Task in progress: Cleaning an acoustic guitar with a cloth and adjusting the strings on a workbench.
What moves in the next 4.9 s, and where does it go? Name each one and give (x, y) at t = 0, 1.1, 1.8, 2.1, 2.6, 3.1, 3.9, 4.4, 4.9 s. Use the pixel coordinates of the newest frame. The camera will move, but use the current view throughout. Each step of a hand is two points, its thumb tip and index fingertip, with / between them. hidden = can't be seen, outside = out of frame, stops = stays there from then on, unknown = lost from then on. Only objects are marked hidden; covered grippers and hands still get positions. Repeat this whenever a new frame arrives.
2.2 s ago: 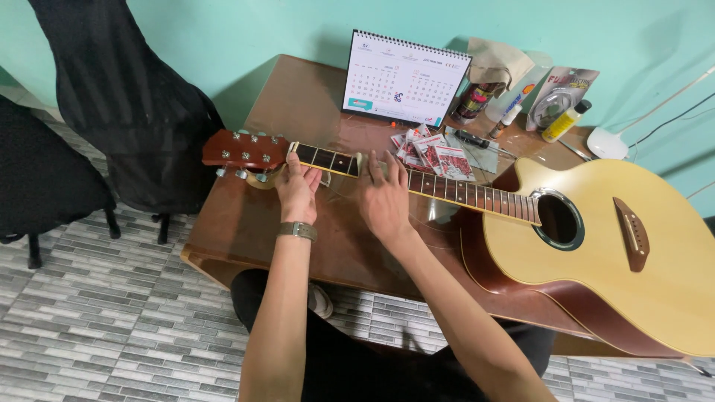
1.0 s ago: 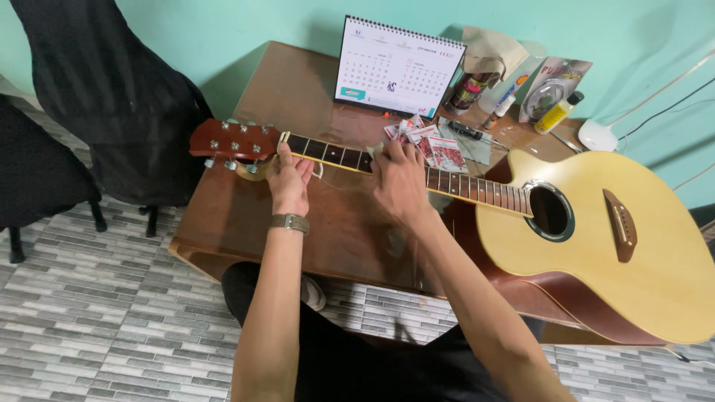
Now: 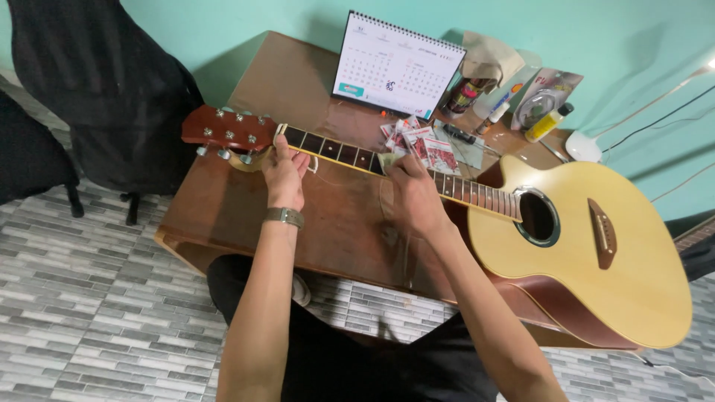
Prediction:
small pale cleaning cloth: (388, 162) (402, 165) (396, 170) (428, 157) (412, 171) (427, 172) (417, 165) (416, 170) (447, 170)
left hand: (278, 136)/(282, 145) (279, 137)/(278, 149) (279, 136)/(281, 145) (277, 137)/(281, 146) (278, 138)/(281, 147) (278, 137)/(281, 146) (388, 170)/(377, 163) (387, 178)/(377, 172) (390, 176)/(378, 175)
right hand: (392, 176)/(384, 174) (410, 177)/(401, 172) (401, 189)/(395, 184) (434, 166)/(426, 165) (419, 190)/(408, 181) (429, 169)/(424, 167) (423, 165)/(423, 166) (425, 169)/(433, 172) (464, 157)/(463, 161)

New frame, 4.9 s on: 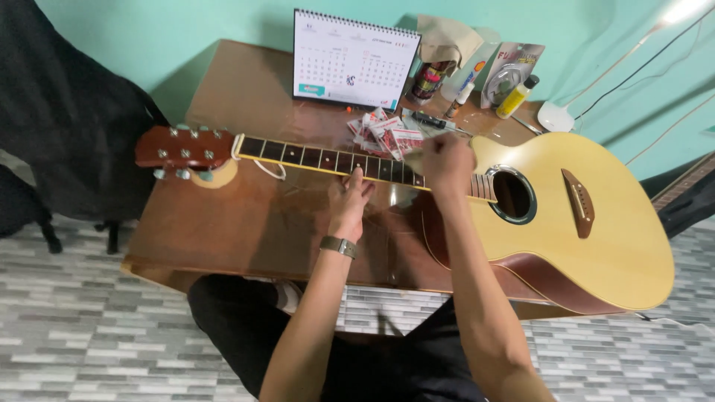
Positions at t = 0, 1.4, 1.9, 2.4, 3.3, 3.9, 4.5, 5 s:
small pale cleaning cloth: (416, 157) (404, 167) (418, 152) (407, 174) (424, 182) (422, 160) (427, 172) (428, 161)
right hand: (431, 143)/(431, 147) (405, 165)/(410, 166) (420, 144)/(421, 146) (417, 167)/(423, 171) (426, 184)/(431, 186) (430, 161)/(431, 166) (438, 167)/(441, 170) (437, 158)/(440, 162)

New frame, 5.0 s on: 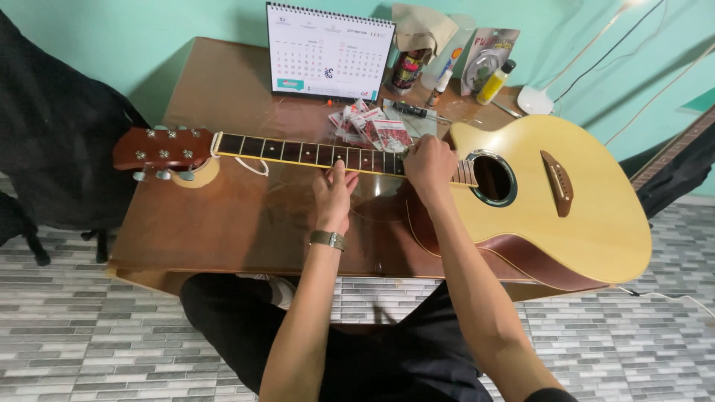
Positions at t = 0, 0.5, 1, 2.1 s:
small pale cleaning cloth: (408, 152) (426, 141) (415, 158) (429, 179)
right hand: (416, 148)/(420, 152) (433, 136)/(434, 138) (426, 152)/(429, 156) (439, 172)/(436, 178)

